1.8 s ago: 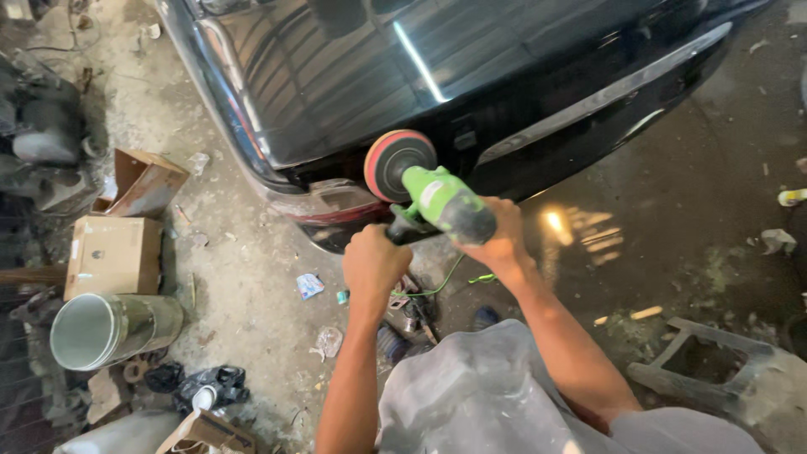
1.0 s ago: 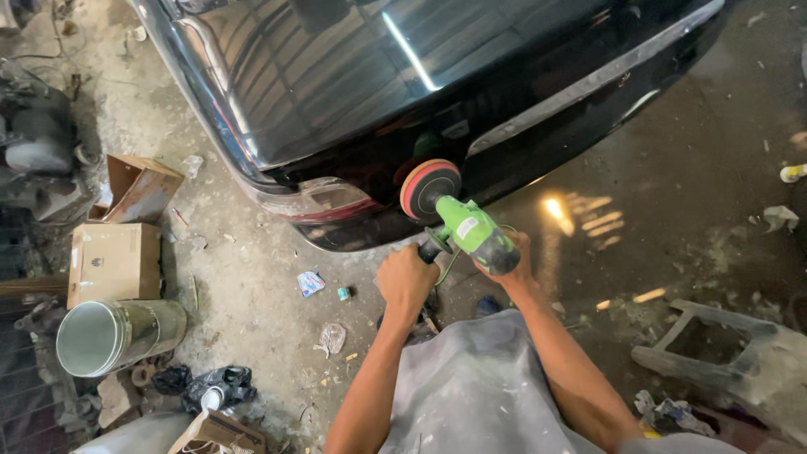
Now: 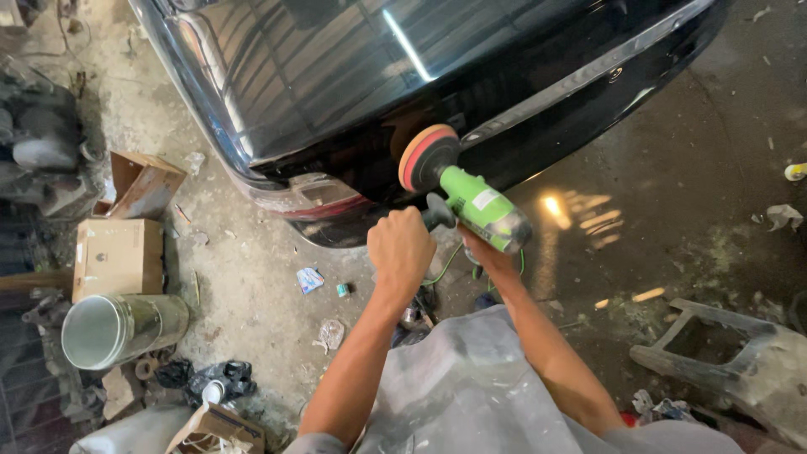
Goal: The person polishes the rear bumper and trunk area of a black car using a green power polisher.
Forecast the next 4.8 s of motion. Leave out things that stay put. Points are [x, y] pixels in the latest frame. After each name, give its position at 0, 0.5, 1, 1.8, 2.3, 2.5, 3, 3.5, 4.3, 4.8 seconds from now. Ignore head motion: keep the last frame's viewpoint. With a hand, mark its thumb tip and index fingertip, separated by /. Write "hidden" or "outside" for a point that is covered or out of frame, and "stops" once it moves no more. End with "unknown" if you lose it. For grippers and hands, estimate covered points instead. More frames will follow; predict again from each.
green power polisher: [464, 192] [458, 201] [436, 216] [396, 220] [461, 176] [409, 186] [322, 221] [436, 176] [420, 188] [371, 219]
left hand: [418, 230]/[414, 230] [415, 239]/[413, 239] [404, 262]/[395, 259] [370, 263]/[365, 253] [412, 228]/[406, 215] [370, 239]/[364, 223] [297, 270]/[296, 261] [393, 232]/[389, 212] [392, 244]/[386, 233] [356, 266]/[350, 255]
right hand: [457, 220]/[461, 216] [453, 228]/[457, 216] [438, 238]/[443, 225] [417, 245]/[420, 229] [459, 213]/[469, 199] [420, 227]/[430, 215] [343, 254]/[357, 240] [441, 214]/[450, 204] [441, 229]/[443, 202] [396, 247]/[405, 231]

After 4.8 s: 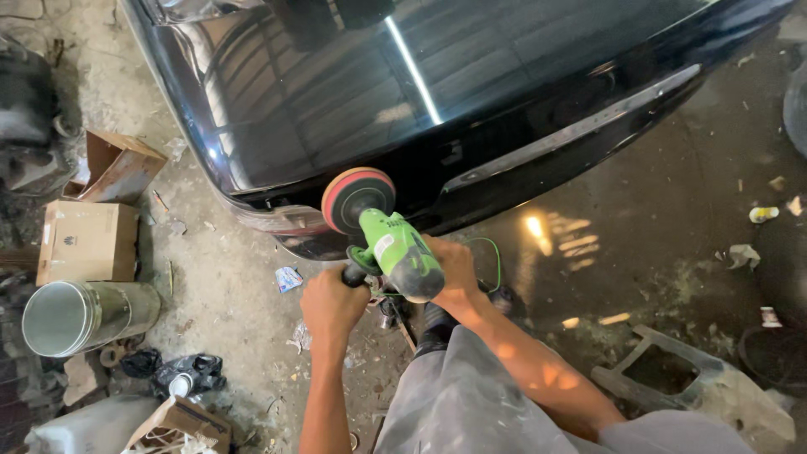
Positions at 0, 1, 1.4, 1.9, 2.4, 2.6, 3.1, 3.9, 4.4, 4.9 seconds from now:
green power polisher: [382, 236] [488, 200] [527, 192] [486, 213] [430, 227] [484, 207] [616, 153] [569, 167] [393, 230] [472, 206]
left hand: [363, 282]/[357, 270] [463, 248]/[454, 237] [498, 241]/[484, 230] [449, 258]/[435, 255] [401, 276]/[386, 273] [442, 259]/[428, 256] [555, 202]/[537, 195] [545, 204]/[504, 205] [380, 270]/[356, 270] [448, 244]/[413, 248]
right hand: [406, 267]/[416, 252] [505, 239]/[513, 224] [532, 225]/[541, 212] [499, 250]/[506, 235] [466, 265]/[468, 240] [506, 245]/[512, 229] [605, 194]/[617, 180] [566, 205]/[574, 195] [419, 266]/[422, 240] [483, 247]/[482, 234]

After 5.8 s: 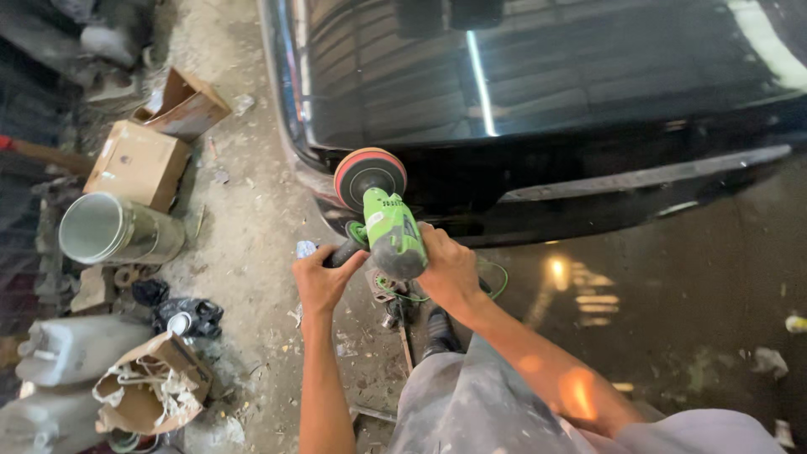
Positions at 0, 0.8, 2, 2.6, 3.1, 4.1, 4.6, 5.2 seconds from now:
green power polisher: [382, 214] [629, 199] [527, 176] [660, 175] [548, 204] [551, 211] [462, 221] [498, 239]
left hand: [366, 253]/[345, 251] [590, 232]/[539, 223] [499, 217]/[459, 215] [617, 207]/[563, 196] [524, 236]/[489, 224] [523, 240]/[483, 232] [442, 258]/[415, 251] [481, 270]/[450, 261]
right hand: [412, 251]/[419, 229] [614, 233]/[625, 222] [548, 227]/[562, 216] [640, 217]/[656, 208] [550, 252]/[563, 238] [546, 253]/[557, 246] [478, 264]/[491, 245] [514, 280]/[524, 265]

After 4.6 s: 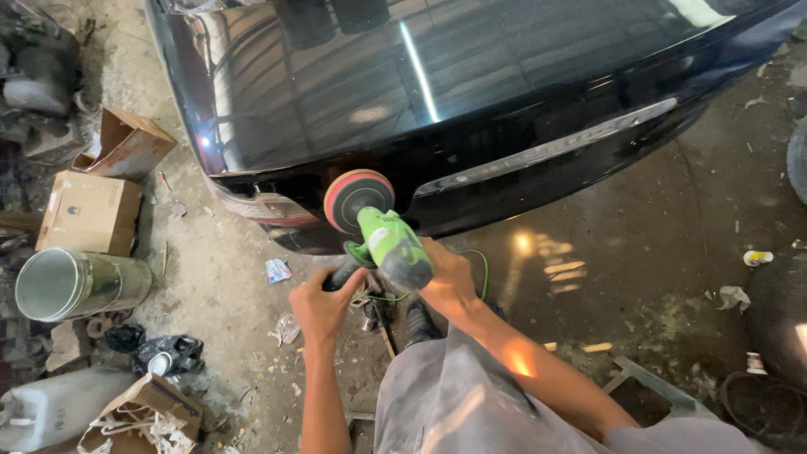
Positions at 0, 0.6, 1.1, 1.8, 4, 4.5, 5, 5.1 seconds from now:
green power polisher: [378, 230] [419, 239] [500, 219] [409, 239] [398, 306] [380, 306] [384, 321] [383, 319]
left hand: [364, 270]/[340, 267] [404, 274]/[376, 270] [472, 250]/[438, 246] [398, 278]/[374, 274] [365, 338]/[355, 335] [350, 342]/[342, 336] [357, 353]/[348, 348] [355, 352]/[346, 349]
right hand: [402, 268]/[411, 247] [445, 275]/[450, 258] [493, 251]/[502, 242] [431, 271]/[434, 247] unknown

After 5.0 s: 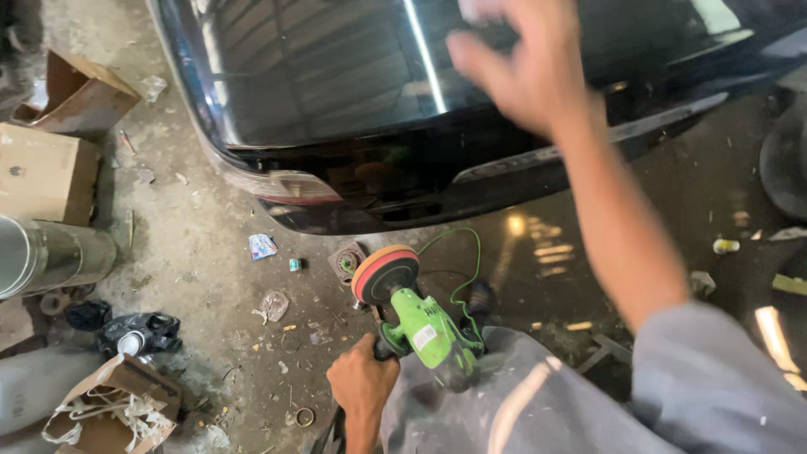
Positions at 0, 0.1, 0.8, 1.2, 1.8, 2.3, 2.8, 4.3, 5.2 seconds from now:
green power polisher: [415, 318] [413, 316] [416, 333] [417, 332] [430, 333] [443, 335] [454, 335] [474, 266] [502, 239]
left hand: [386, 352]/[375, 346] [384, 351]/[373, 347] [387, 362]/[376, 360] [393, 364]/[379, 360] [399, 361]/[389, 359] [416, 370]/[401, 365] [432, 372]/[418, 368] [446, 301]/[436, 291] [463, 268]/[455, 261]

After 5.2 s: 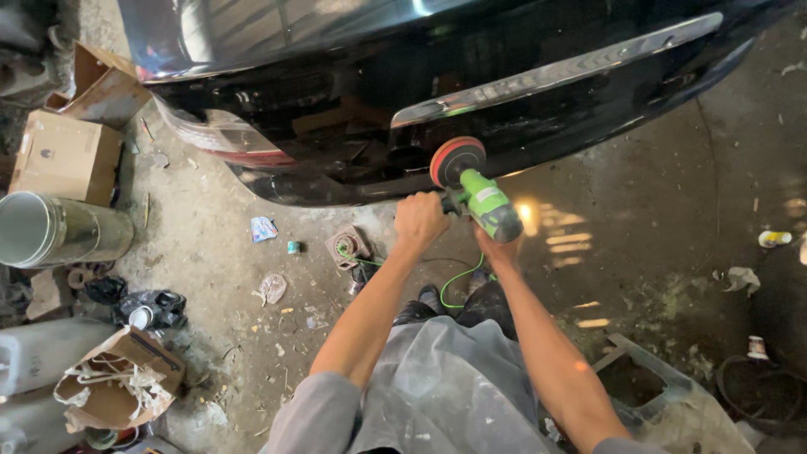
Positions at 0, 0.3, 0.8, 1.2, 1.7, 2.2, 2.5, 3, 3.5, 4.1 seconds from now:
green power polisher: [477, 189] [450, 196] [444, 172] [439, 180] [438, 192] [453, 191] [483, 180] [444, 191] [438, 193] [427, 202]
left hand: [437, 216]/[430, 211] [422, 227]/[413, 222] [423, 202]/[410, 199] [423, 210]/[411, 208] [417, 221]/[407, 218] [431, 225]/[419, 219] [449, 213]/[438, 208] [423, 219]/[411, 219] [418, 223]/[408, 221] [409, 231]/[399, 228]
right hand: [468, 222]/[473, 216] [456, 225]/[465, 224] [459, 202]/[465, 184] [456, 214]/[465, 195] [451, 220]/[461, 215] [462, 225]/[473, 218] [482, 211]/[487, 208] [452, 222]/[461, 214] [450, 226]/[461, 224] [440, 232]/[450, 227]

